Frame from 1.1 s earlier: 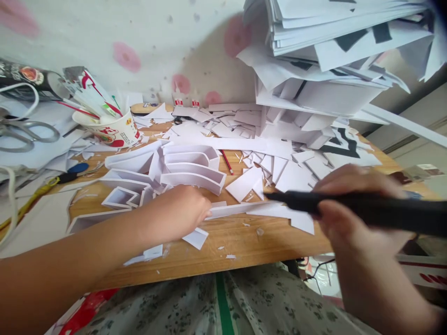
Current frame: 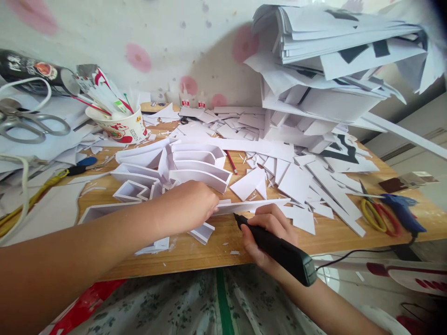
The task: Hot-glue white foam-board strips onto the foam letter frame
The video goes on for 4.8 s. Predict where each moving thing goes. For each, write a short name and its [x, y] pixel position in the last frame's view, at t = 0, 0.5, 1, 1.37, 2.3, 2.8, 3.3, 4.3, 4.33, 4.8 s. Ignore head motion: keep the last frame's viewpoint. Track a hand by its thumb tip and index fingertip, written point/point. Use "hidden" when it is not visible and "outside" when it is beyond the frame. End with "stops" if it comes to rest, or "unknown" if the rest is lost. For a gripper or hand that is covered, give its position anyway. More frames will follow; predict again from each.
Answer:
black utility knife: [278, 249] [273, 241] [440, 207] [272, 187] stops
white foam-board strip: [236, 207] [234, 208] [241, 208] [244, 190] [252, 240] [311, 327] [273, 271] [256, 278] [256, 278] [258, 281]
blue hot glue gun: [401, 211] [401, 211] [401, 211] [401, 211] [401, 211] [431, 222] outside [311, 246] [311, 246] [316, 250]
left hand: [213, 208]/[202, 217] [207, 209]/[202, 219] [207, 209]/[203, 217] [211, 181]/[203, 190] [254, 224]/[236, 228] [320, 328]/[278, 305] [272, 265]/[250, 265] [256, 258]/[250, 261] stops
right hand: [247, 226]/[248, 226] [243, 219]/[243, 221] [320, 165]/[328, 161] [310, 170]/[303, 153] [301, 176]/[300, 174] unknown

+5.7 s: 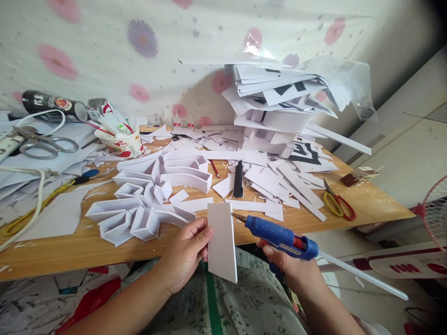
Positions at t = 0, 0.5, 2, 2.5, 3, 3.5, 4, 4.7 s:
white foam-board strip: [221, 241] [221, 239] [222, 238] [220, 234] [219, 231] [209, 218] [192, 186] [201, 198]
blue hot glue gun: [281, 238] [281, 243] [289, 260] [293, 270] [302, 283] [306, 271] [268, 203] [269, 203]
left hand: [216, 226]/[216, 236] [215, 225]/[211, 238] [216, 225]/[215, 231] [215, 224]/[213, 227] [215, 224]/[210, 228] [202, 209]/[200, 210] [190, 183]/[184, 188] [199, 200]/[191, 207]
right hand: [261, 245]/[266, 249] [261, 249]/[265, 252] [264, 268]/[274, 272] [271, 277]/[282, 283] [277, 290]/[276, 280] [281, 276]/[278, 267] [257, 212]/[255, 212] [259, 214]/[256, 212]

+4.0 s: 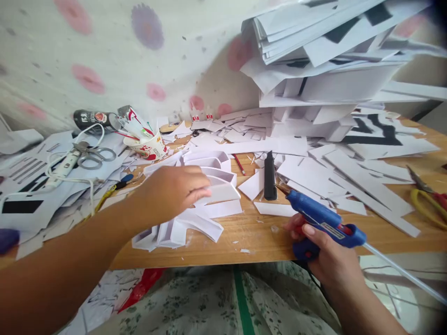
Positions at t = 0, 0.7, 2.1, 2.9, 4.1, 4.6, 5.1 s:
white foam-board strip: [213, 194] [224, 207] [224, 208] [226, 211] stops
left hand: [209, 191]/[204, 195] [224, 206]/[215, 214] [222, 206]/[216, 212] [226, 209]/[214, 215] [230, 213]/[216, 221] stops
right hand: [301, 226]/[296, 224] [305, 229]/[298, 224] [305, 232]/[297, 227] [304, 231]/[294, 229] [302, 231]/[290, 230] unknown

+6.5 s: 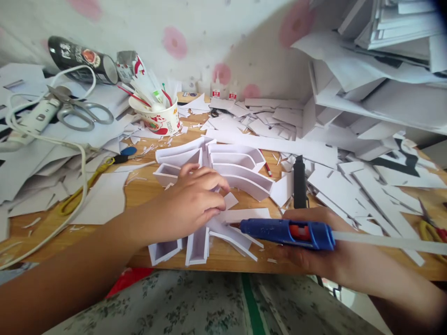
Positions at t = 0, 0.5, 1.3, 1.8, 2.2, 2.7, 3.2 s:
blue hot glue gun: [286, 233] [286, 231] [345, 242] [363, 247] [369, 250] [375, 252] [376, 251]
left hand: [220, 206]/[222, 215] [209, 205]/[223, 215] [221, 220]/[226, 224] [221, 224]/[227, 226] [230, 226]/[232, 225] [231, 229]/[236, 224] [233, 231]/[241, 220]
right hand: [285, 245]/[279, 246] [282, 248]/[284, 245] [324, 250]/[312, 246] [344, 254]/[331, 253] [353, 257]/[337, 254] [362, 261]/[339, 255] [363, 261]/[341, 254]

